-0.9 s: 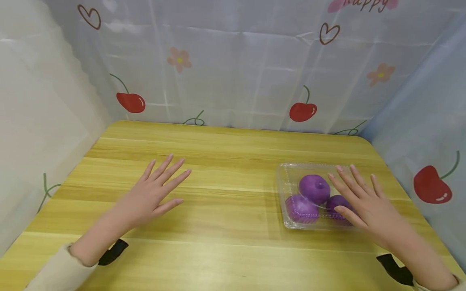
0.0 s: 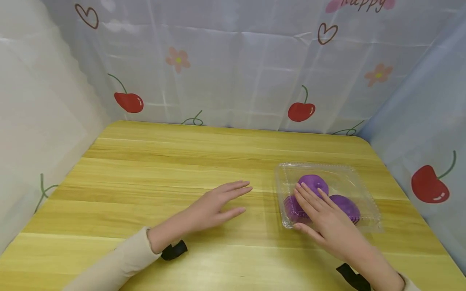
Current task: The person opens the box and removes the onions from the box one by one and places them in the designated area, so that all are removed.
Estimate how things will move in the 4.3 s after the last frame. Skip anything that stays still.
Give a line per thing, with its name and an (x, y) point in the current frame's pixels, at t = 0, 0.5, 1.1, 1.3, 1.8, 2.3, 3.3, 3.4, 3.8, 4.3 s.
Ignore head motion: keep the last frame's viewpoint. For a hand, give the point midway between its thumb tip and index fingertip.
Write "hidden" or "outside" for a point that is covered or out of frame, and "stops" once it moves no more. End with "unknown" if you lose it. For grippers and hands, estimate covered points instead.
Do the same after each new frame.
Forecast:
left hand: (250, 199) (270, 214) (284, 224) stops
right hand: (296, 207) (291, 211) (290, 211) (290, 210) (289, 211) (289, 209) (292, 212) (292, 213) (305, 215) (334, 218)

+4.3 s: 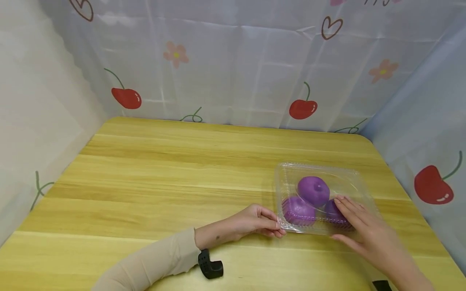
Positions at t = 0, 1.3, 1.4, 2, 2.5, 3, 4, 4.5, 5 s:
left hand: (284, 227) (281, 214) (287, 211) (379, 204) (390, 233) (380, 235) (378, 232) stops
right hand: (335, 220) (380, 217) (382, 216) (381, 225) (375, 233) (372, 240) (368, 237) (370, 236) unknown

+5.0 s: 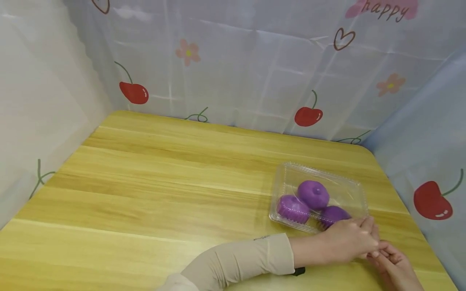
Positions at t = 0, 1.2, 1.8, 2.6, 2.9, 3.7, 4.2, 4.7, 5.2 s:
left hand: (378, 243) (375, 242) (369, 231) (345, 194) (325, 163) (292, 135) (281, 135) (272, 144) (269, 149)

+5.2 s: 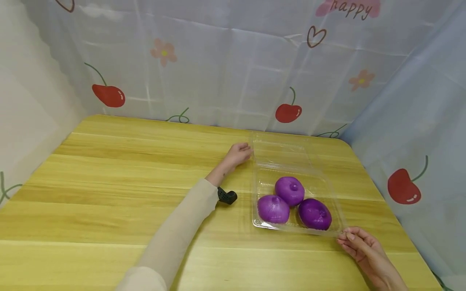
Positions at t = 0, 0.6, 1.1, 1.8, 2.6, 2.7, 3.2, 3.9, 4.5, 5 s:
light purple onion: (273, 209) (273, 209) (273, 209) (277, 210) (279, 211) (279, 211) (280, 212) (279, 213) (280, 212) (285, 200)
left hand: (252, 146) (260, 144) (279, 189) (282, 207) (286, 214) (285, 215) (284, 216) (281, 217) (282, 216) (287, 203)
right hand: (349, 233) (349, 232) (350, 230) (347, 195) (338, 196) stops

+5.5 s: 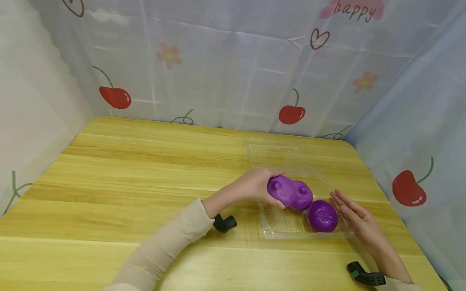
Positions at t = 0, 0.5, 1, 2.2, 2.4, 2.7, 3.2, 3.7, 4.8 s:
light purple onion: (282, 191) (253, 177) (225, 177) (211, 176) stops
left hand: (286, 190) (259, 176) (231, 176) (216, 173) (215, 173) (215, 174) (215, 168) (251, 164) (307, 196)

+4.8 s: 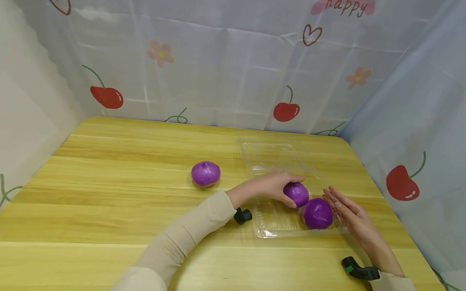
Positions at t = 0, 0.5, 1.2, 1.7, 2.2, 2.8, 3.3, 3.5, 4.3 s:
purple onion: (295, 195) (295, 195) (295, 194) (296, 192) (290, 191) (273, 189) (256, 189) (242, 191) (184, 185)
left hand: (302, 193) (302, 194) (301, 196) (302, 194) (296, 192) (278, 189) (260, 191) (246, 192) (188, 186)

